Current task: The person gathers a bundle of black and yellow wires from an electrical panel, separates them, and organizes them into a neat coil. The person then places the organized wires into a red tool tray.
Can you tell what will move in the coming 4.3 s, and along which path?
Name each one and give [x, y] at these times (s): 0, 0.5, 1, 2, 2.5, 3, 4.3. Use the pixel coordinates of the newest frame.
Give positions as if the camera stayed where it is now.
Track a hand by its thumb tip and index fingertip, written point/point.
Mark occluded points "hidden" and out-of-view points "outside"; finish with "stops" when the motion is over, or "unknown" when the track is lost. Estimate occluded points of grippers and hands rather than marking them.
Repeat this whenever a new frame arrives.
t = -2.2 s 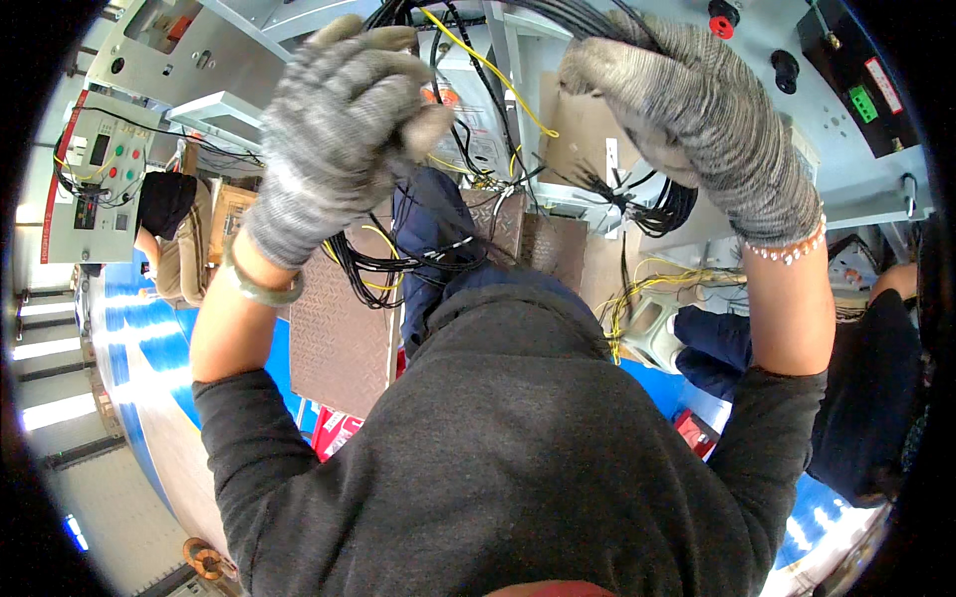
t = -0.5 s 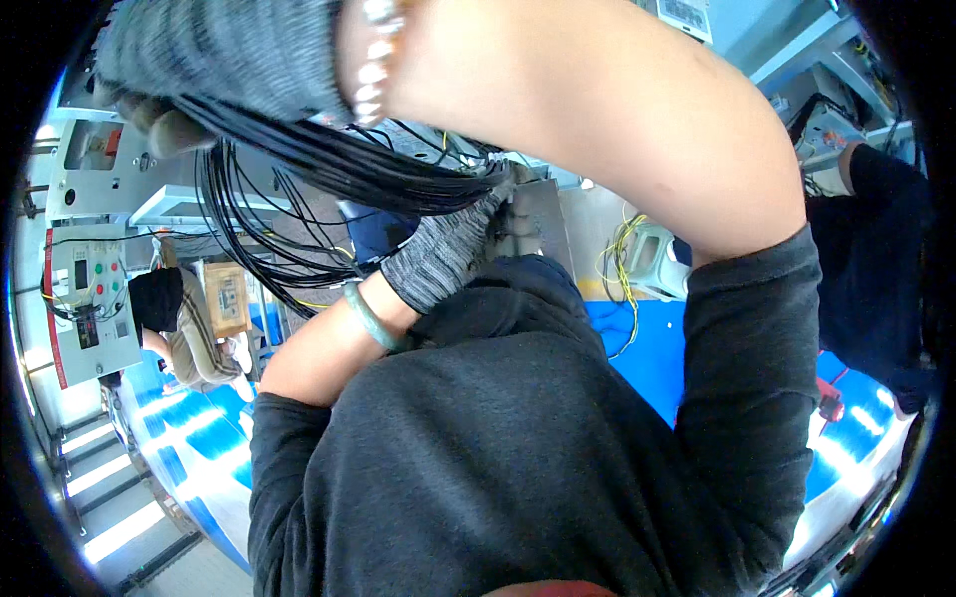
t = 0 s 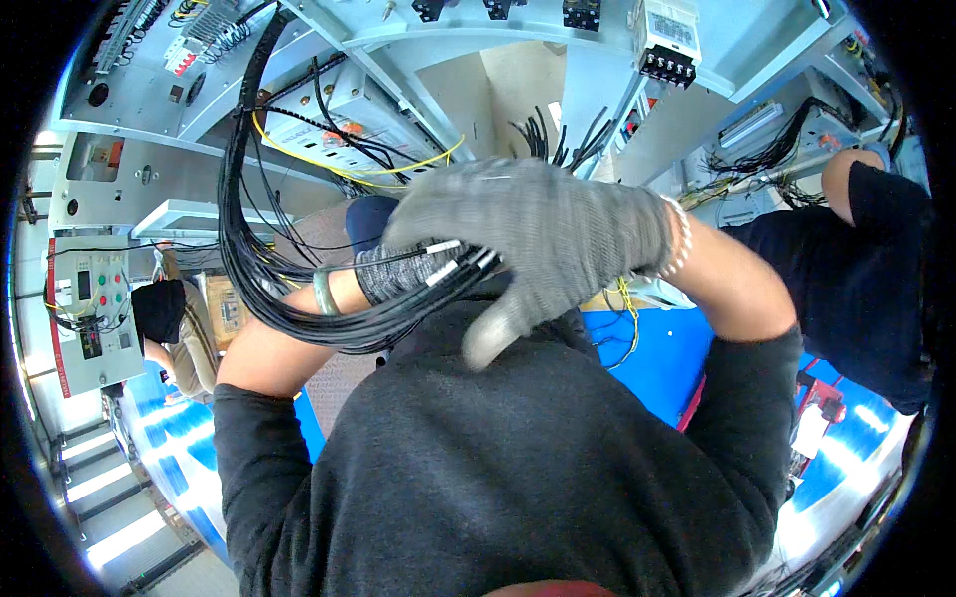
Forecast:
bundle of black wires with white labels: [291, 321] [304, 313] [306, 313] [306, 286] [308, 279] [331, 283] [324, 214]
left hand: [501, 259]/[513, 255] [526, 233]/[526, 247] [527, 245]/[544, 238] [523, 231]/[532, 234] [532, 220]/[534, 222] [545, 242]/[549, 238] [456, 396]/[462, 396]
right hand: [469, 351]/[392, 241] [586, 202]/[574, 166] [583, 221]/[572, 187] [577, 224]/[577, 211] [586, 213]/[583, 192] [565, 225]/[545, 202] [483, 205]/[486, 194]

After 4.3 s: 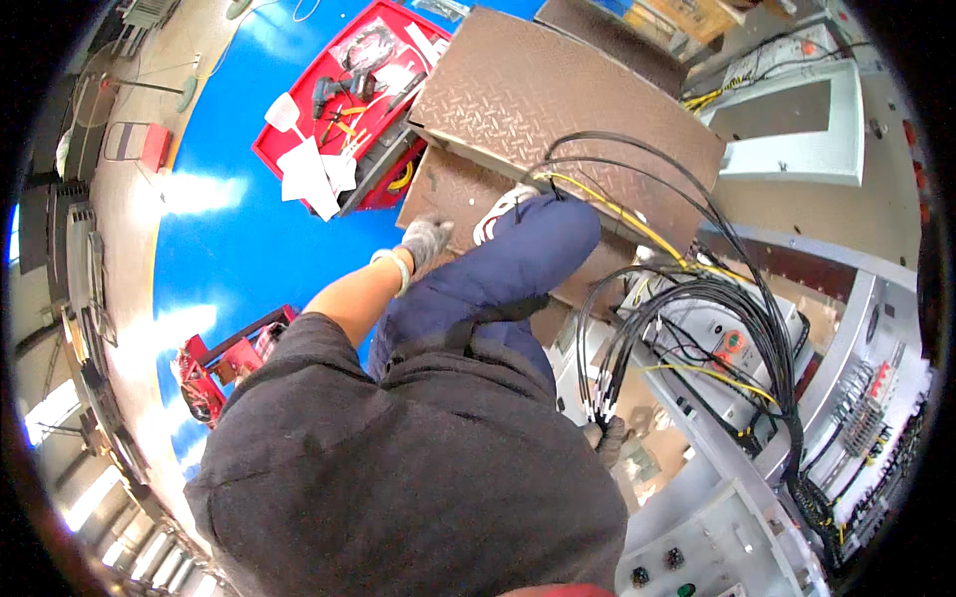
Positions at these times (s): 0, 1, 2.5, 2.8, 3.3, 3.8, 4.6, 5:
bundle of black wires with white labels: [699, 293] [683, 265] [666, 278] [670, 289] [675, 385] [698, 416] [683, 441] [676, 447]
metal shears with brown handles: hidden hidden [414, 147] [440, 211] [500, 360] [558, 502] [566, 474] [579, 480]
left hand: [452, 231]/[447, 230] [362, 273]/[361, 276] [406, 152]/[402, 151] [496, 363]/[526, 368] [584, 469]/[608, 461] [628, 473]/[630, 474] [638, 474]/[666, 467] [633, 477]/[664, 472]
right hand: [593, 427]/[596, 425] [606, 360]/[616, 346] [535, 329]/[552, 320] [540, 379]/[562, 368] [589, 501]/[618, 503] [573, 510]/[605, 513] [541, 466]/[537, 453] [553, 474]/[552, 467]

